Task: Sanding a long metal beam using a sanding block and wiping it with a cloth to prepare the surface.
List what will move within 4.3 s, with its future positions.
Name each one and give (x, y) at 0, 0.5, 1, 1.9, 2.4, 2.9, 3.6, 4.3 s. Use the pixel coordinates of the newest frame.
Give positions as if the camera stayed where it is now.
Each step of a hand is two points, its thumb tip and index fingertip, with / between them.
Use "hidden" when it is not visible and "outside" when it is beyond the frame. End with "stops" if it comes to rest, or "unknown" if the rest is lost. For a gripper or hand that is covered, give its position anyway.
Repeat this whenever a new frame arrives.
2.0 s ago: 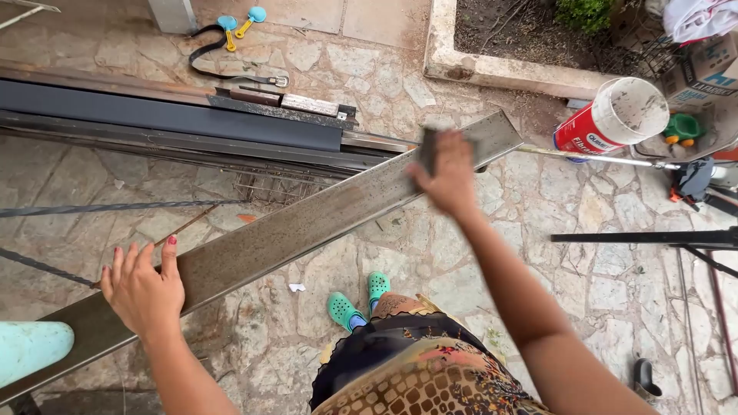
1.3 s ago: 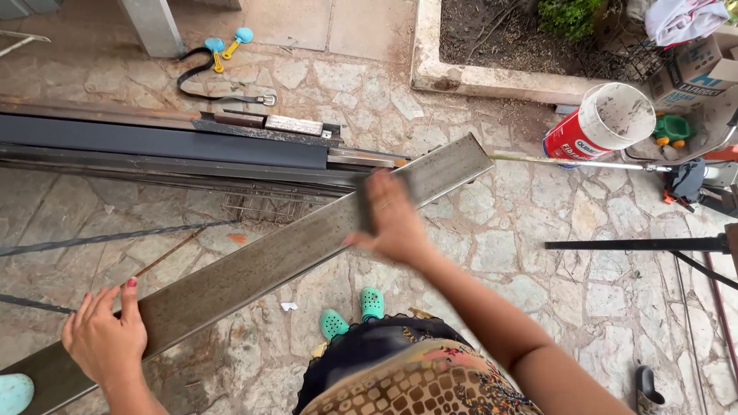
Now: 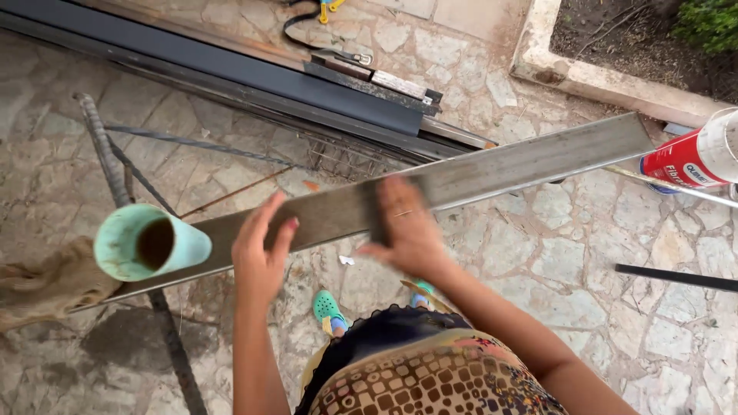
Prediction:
dark square sandpaper sheet: (390, 207) (315, 215) (301, 239) (322, 227) (359, 227) (418, 195) (529, 161) (393, 226)
left hand: (295, 222)/(282, 197) outside outside (91, 230)/(81, 237) (103, 231)/(92, 234) (95, 232)/(93, 239) (90, 233)/(86, 239) (89, 234)/(88, 243)
right hand: (356, 258)/(380, 185) (279, 253)/(313, 184) (285, 306)/(290, 209) (299, 285)/(312, 202) (327, 274)/(361, 200) (390, 220)/(423, 168) (483, 148)/(536, 133) (363, 268)/(396, 195)

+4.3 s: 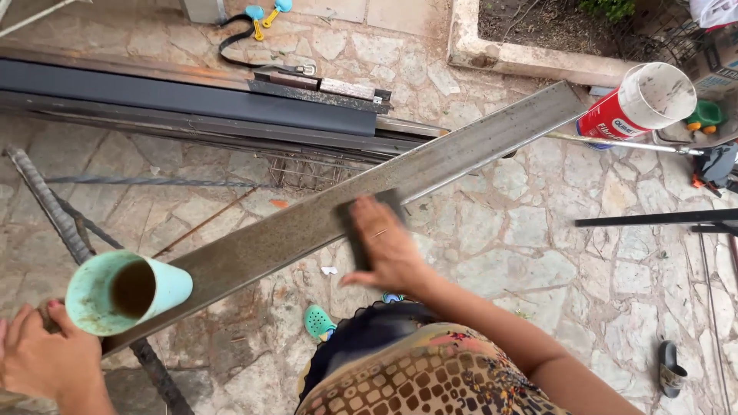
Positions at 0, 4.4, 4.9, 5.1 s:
dark square sandpaper sheet: (367, 225) (406, 182) (383, 191) (506, 120)
right hand: (346, 271)/(364, 195) (396, 227)/(406, 154) (371, 245)/(380, 167) (453, 142)/(494, 105)

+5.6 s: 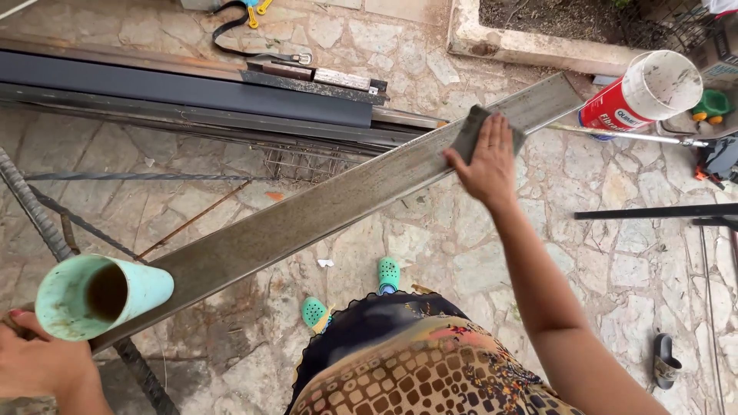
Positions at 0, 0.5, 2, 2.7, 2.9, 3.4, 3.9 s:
dark square sandpaper sheet: (482, 136) (444, 173) (377, 225) (369, 229) (471, 156) (400, 211) (462, 165)
right hand: (431, 158)/(474, 117) (404, 209)/(441, 155) (362, 255)/(397, 185) (366, 241)/(406, 180) (426, 189)/(470, 142) (390, 227)/(426, 170) (415, 216)/(448, 158)

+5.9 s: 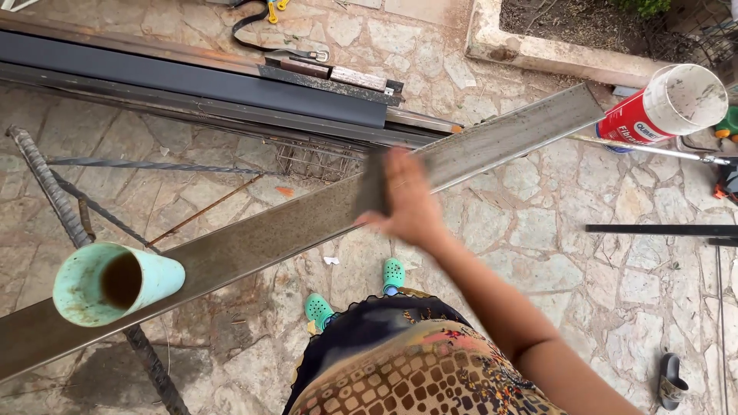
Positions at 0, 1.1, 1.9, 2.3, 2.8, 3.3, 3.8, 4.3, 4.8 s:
dark square sandpaper sheet: (385, 182) (415, 179) hidden hidden (428, 203) (440, 230) (364, 245) (347, 264) (270, 316)
brown burlap cloth: hidden (376, 297) (475, 193) (476, 200) (509, 202) (605, 113) (580, 116) (416, 178) (443, 166)
right hand: (359, 223)/(387, 155) (407, 197)/(422, 146) (467, 192)/(461, 185) (468, 189)/(463, 182) (516, 197)/(509, 183) (588, 101)/(603, 71) (544, 113)/(568, 86) (340, 221)/(343, 191) (482, 134)/(491, 113)

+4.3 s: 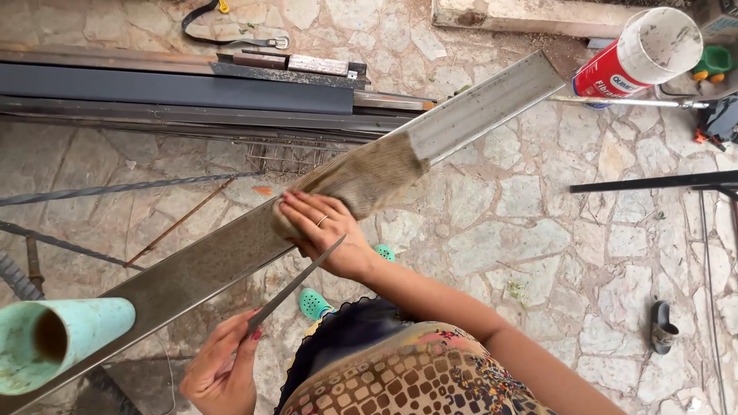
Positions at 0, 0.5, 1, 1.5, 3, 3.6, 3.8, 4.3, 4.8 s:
dark square sandpaper sheet: (293, 285) (238, 335) (225, 344) (211, 322) (254, 239) (188, 299) (129, 332) outside (44, 348)
brown burlap cloth: (352, 187) (387, 168) (291, 223) (458, 116) (239, 254) stops
left hand: (259, 332)/(253, 322) (213, 391)/(211, 359) (201, 412)/(207, 388) (195, 371)/(184, 363) (240, 351)/(185, 345) (173, 369)/(158, 349) (138, 398)/(125, 378) outside (106, 345)/outside
right hand: (285, 237)/(282, 206) (421, 127)/(428, 104) (249, 272)/(237, 230) (466, 100)/(458, 80) (303, 239)/(288, 209) (232, 245)/(193, 213) (193, 322)/(105, 242) (24, 327)/outside (41, 325)/(39, 324)

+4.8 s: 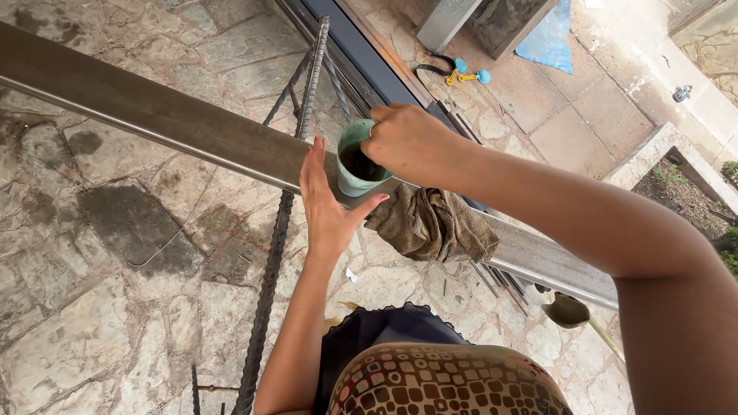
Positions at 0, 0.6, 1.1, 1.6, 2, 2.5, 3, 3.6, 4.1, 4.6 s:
dark square sandpaper sheet: (364, 164) (369, 144) (660, 112) (708, 331) (691, 318) (699, 318) (669, 289) (695, 341) (705, 321) (668, 327)
left hand: (385, 197)/(318, 140) (387, 197)/(321, 139) (412, 221)/(383, 194) (498, 223)/(502, 194) (477, 202)/(471, 183) (454, 197)/(445, 186) (451, 198)/(440, 191) (434, 196)/(427, 196) (438, 196)/(423, 197) (447, 197)/(433, 198)
right hand: (379, 152)/(388, 151) (367, 167)/(366, 123) (674, 138)/(732, 108) (699, 355)/(712, 330) (669, 312)/(703, 299) (670, 312)/(705, 301) (637, 298)/(658, 262) (663, 360)/(686, 311) (658, 319)/(698, 293) (636, 335)/(674, 297)

